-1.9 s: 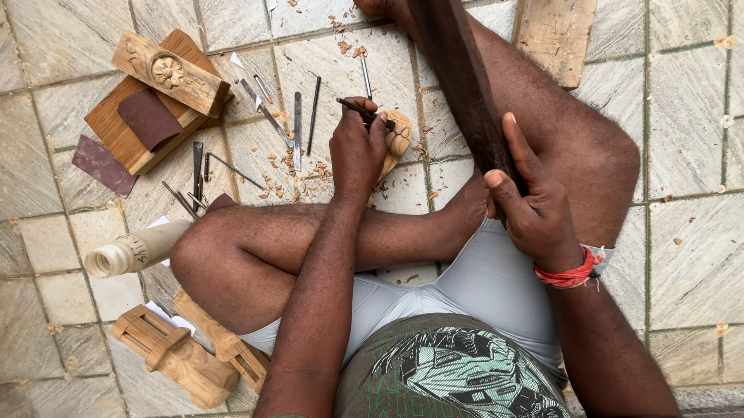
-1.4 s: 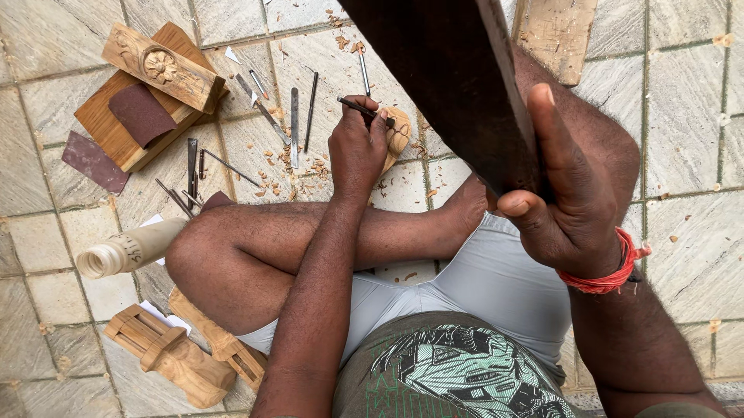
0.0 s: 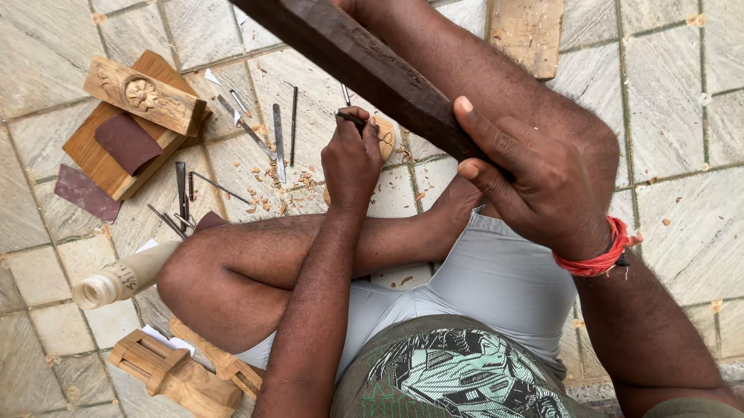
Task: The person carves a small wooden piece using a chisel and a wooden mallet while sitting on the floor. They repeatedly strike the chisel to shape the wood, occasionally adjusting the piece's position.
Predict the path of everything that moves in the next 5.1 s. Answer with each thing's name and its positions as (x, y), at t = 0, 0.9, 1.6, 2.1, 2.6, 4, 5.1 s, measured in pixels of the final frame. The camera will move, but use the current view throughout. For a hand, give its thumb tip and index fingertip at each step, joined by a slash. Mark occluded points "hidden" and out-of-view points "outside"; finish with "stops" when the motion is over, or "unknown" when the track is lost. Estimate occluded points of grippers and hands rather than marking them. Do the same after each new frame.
long dark wooden mallet: (372, 75) (393, 119) (503, 92) (452, 101) (411, 96) (419, 106) (484, 100)
dark narrow metal chisel: (355, 121) hidden (350, 119) (360, 118) (371, 113) (392, 114) hidden
left hand: (370, 123)/(362, 117) (367, 127)/(364, 126) (365, 121)/(364, 121) (374, 125)/(373, 122) (377, 126)/(375, 124) (387, 124)/(391, 117) (253, 138)/(245, 144)
right hand: (457, 177)/(464, 111) (463, 180)/(458, 127) (523, 147)/(531, 99) (476, 204)/(517, 136) (454, 198)/(480, 134) (454, 183)/(465, 129) (497, 171)/(514, 118)

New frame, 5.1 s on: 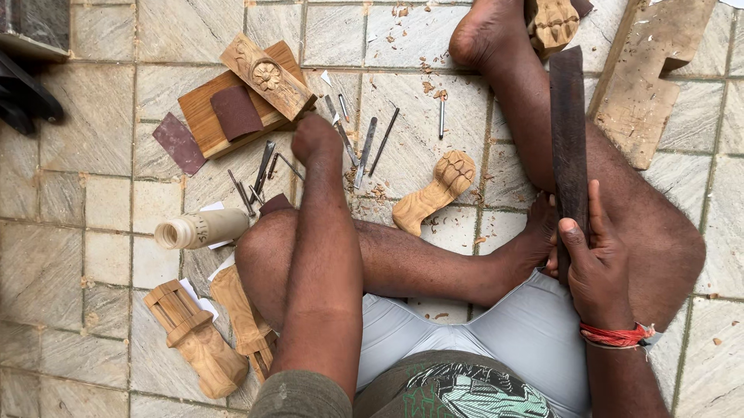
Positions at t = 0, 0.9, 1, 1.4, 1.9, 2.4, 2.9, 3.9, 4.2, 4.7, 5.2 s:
long dark wooden mallet: (568, 157) (556, 144) (554, 143) (526, 109) (453, 95) (531, 78) (448, 106) (537, 112) (514, 111) (627, 149) (616, 124)
flat wide steel chisel: (366, 152) (428, 116) (431, 118) (431, 125) (449, 126) (438, 133) (447, 150) (436, 142) (417, 133) (478, 149) (463, 148)
left hand: (328, 133)/(318, 136) (444, 124)/(437, 115) (443, 127)/(435, 119) (444, 134)/(435, 124) (457, 143)/(449, 131) (448, 146)/(440, 137) (447, 152)/(437, 137) (442, 142)/(434, 139) (423, 127)/(427, 114) (525, 141)/(525, 149) (520, 129)/(518, 148)
right hand: (565, 223)/(590, 181) (554, 216)/(585, 174) (551, 216)/(582, 175) (525, 192)/(567, 133) (494, 184)/(501, 124) (563, 193)/(590, 114) (511, 193)/(505, 132) (562, 223)/(604, 156) (551, 214)/(563, 164) (620, 228)/(610, 217) (574, 222)/(609, 185)

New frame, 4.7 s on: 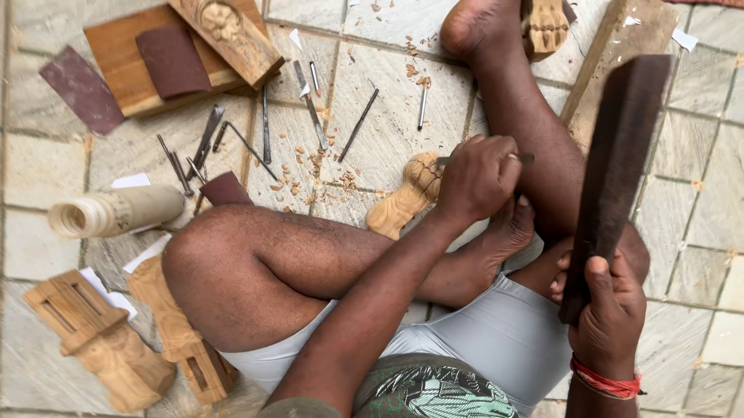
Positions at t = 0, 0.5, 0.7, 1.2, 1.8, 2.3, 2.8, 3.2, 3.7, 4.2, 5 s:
long dark wooden mallet: (613, 180) (630, 161) (574, 142) (579, 166) (614, 165) (530, 157) (573, 173) (597, 164) (547, 181) (584, 190) (574, 184)
flat wide steel chisel: (482, 159) (464, 154) (466, 153) (461, 150) (465, 143) (459, 147) (464, 143) (463, 140) (462, 139) (387, 111) (407, 128)
long flat steel chisel: (310, 104) (310, 104) (310, 104) (310, 104) (310, 104) (310, 104) (310, 104) (310, 104) (310, 104) (310, 104) (341, 67)
left hand: (513, 151)/(507, 159) (512, 138)/(501, 157) (508, 136)/(500, 153) (499, 129)/(492, 153) (513, 118)/(508, 140) (503, 116)/(499, 135) (517, 126)/(510, 143) (508, 113)/(503, 133) (476, 109)/(477, 131) (369, 88)/(363, 97) (344, 99)/(341, 96)
right hand: (597, 256)/(581, 240) (575, 253)/(604, 217) (534, 245)/(587, 208) (533, 253)/(583, 214) (559, 251)/(613, 214) (543, 236)/(587, 195) (548, 254)/(591, 213) (552, 249)/(599, 207) (550, 258)/(586, 220) (567, 264)/(599, 222) (556, 256)/(589, 214)

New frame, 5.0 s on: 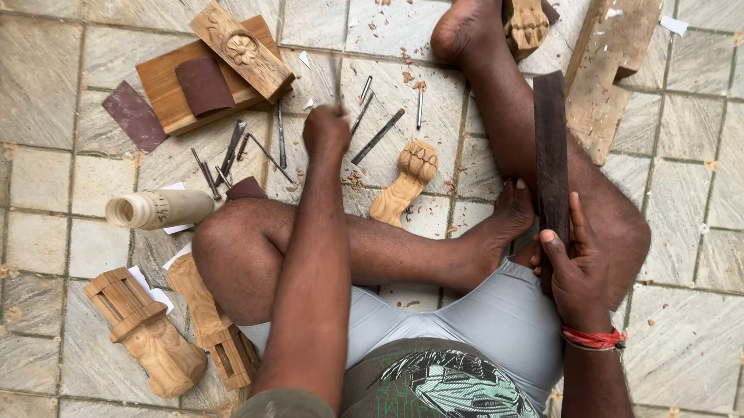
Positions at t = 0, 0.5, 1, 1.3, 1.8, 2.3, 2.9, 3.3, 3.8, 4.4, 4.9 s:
long dark wooden mallet: (552, 168) (515, 151) (471, 103) (558, 113) (553, 102) (536, 129) (478, 100) (540, 86) (453, 99) (496, 133) (570, 133)
long flat steel chisel: (338, 93) (409, 115) (415, 120) (416, 118) (414, 122) (410, 107) (412, 113) (408, 113) (405, 120) (405, 126) (408, 151)
left hand: (346, 122)/(344, 121) (415, 144)/(416, 135) (413, 143)/(418, 138) (413, 144)/(418, 140) (419, 145)/(422, 142) (420, 132)/(420, 123) (415, 140)/(420, 136) (414, 141)/(419, 137) (415, 147)/(416, 143) (411, 144)/(413, 138) (411, 156)/(417, 151)
right hand: (545, 235)/(572, 195) (519, 238)/(550, 190) (482, 164)/(514, 101) (521, 153)/(578, 89) (535, 157)/(588, 99) (521, 189)/(565, 143) (493, 163)/(530, 103) (527, 134)/(577, 66) (488, 167)/(516, 107) (506, 207)/(530, 162) (504, 239)/(549, 203)

